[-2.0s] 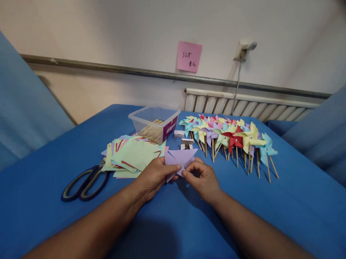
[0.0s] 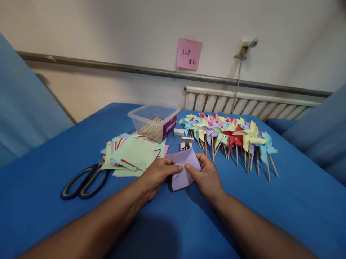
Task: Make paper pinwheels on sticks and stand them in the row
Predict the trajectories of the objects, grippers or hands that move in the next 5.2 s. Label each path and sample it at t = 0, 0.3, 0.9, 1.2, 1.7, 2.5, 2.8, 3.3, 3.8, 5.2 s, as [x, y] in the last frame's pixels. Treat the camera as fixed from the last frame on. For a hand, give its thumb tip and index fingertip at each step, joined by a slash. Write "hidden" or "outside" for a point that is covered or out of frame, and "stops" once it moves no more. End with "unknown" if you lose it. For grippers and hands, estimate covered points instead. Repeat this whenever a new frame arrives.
purple paper pinwheel: [183, 168] [180, 163] [176, 158] [177, 158] [178, 159] [178, 162] [178, 162] [178, 163] [182, 167] [188, 163]
left hand: [185, 168]/[184, 169] [181, 162]/[182, 158] [178, 159]/[180, 153] [181, 161]/[182, 159] [182, 162]/[180, 163] [184, 164]/[181, 168] [183, 164]/[180, 167] [184, 164]/[179, 168] [183, 168]/[180, 169] [186, 164]/[185, 163]
right hand: [185, 165]/[189, 159] [189, 169]/[192, 148] [180, 174]/[179, 170] [184, 169]/[183, 170] [185, 168]/[185, 172] [185, 169]/[187, 174] [186, 168]/[187, 174] [186, 168]/[187, 174] [189, 161]/[192, 156] [188, 159]/[193, 155]

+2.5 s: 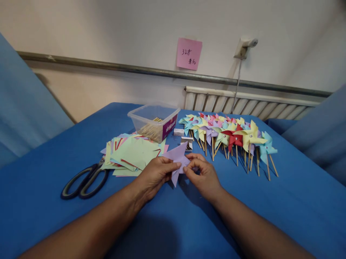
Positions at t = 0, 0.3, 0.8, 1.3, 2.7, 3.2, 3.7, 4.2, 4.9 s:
purple paper pinwheel: [178, 162] [178, 162] [178, 163] [182, 167] [188, 163] [179, 159] [176, 158] [177, 159] [177, 165]
left hand: [184, 164]/[181, 168] [183, 164]/[180, 167] [184, 164]/[179, 168] [183, 168]/[180, 169] [186, 164]/[185, 163] [178, 159]/[179, 155] [175, 157]/[177, 151] [180, 161]/[177, 160] [183, 165]/[177, 167]
right hand: [185, 169]/[187, 174] [185, 168]/[187, 174] [186, 168]/[187, 174] [189, 161]/[192, 156] [188, 159]/[193, 155] [190, 161]/[195, 150] [184, 174]/[176, 167] [184, 170]/[183, 172] [185, 170]/[187, 175]

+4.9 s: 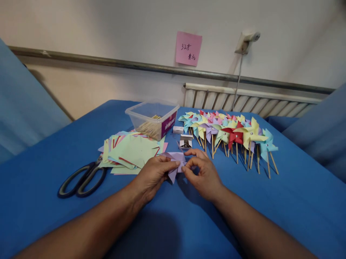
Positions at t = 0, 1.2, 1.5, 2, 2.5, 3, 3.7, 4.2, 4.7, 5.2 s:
purple paper pinwheel: [176, 163] [180, 176] [180, 177] [182, 177] [183, 164] [177, 162] [176, 160] [178, 162] stops
left hand: [182, 163]/[176, 165] [182, 176]/[179, 176] [180, 177]/[179, 177] [182, 174]/[178, 173] [184, 162]/[187, 158] [179, 160]/[181, 155] [178, 160]/[180, 155] [182, 163]/[181, 158] stops
right hand: [184, 168]/[186, 173] [181, 173]/[183, 159] [182, 171]/[182, 162] [180, 169]/[184, 162] [186, 158]/[191, 152] [186, 167]/[188, 150] [185, 167]/[185, 171] [188, 166]/[189, 171] stops

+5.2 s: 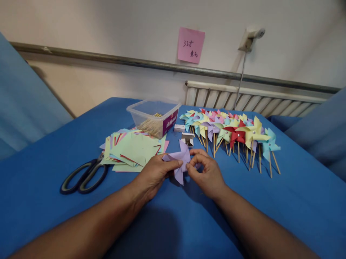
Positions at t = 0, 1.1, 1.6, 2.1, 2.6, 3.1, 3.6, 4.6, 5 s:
purple paper pinwheel: [181, 161] [181, 162] [182, 164] [181, 170] [181, 172] [181, 156] [182, 157] [182, 154] [173, 136]
left hand: [185, 162]/[184, 158] [183, 161]/[183, 157] [183, 165]/[181, 157] [183, 170]/[178, 170] [182, 173]/[177, 172] [181, 157]/[175, 159] [182, 158]/[177, 160] [180, 157]/[177, 156] [173, 138]/[169, 142]
right hand: [189, 166]/[190, 171] [184, 164]/[189, 153] [183, 166]/[187, 158] [183, 171]/[185, 160] [183, 173]/[185, 161] [183, 161]/[188, 151] [184, 160]/[188, 153] [186, 155]/[189, 151] [194, 146]/[191, 145]

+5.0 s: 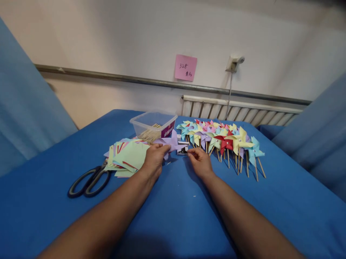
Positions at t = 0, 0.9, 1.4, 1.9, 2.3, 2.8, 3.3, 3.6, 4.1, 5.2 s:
right hand: [189, 153]/[187, 153] [182, 154]/[180, 153] [182, 155]/[183, 157] [183, 156]/[183, 155] [183, 156]/[181, 153] [183, 156]/[181, 154] [184, 154]/[184, 155] [184, 155]/[182, 152] stops

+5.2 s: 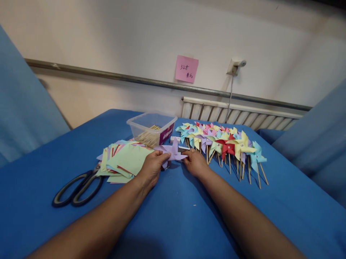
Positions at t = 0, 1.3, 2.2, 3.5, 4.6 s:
purple paper pinwheel: [173, 152] [173, 153] [173, 153] [179, 156] [181, 157]
left hand: [172, 154]/[167, 156] [172, 155]/[167, 157] [173, 154]/[167, 158] [180, 160]/[174, 163] [183, 162]/[178, 163]
right hand: [184, 158]/[181, 157] [187, 159]/[186, 161] [190, 172]/[189, 176] [183, 161]/[182, 161] [186, 163]/[184, 163]

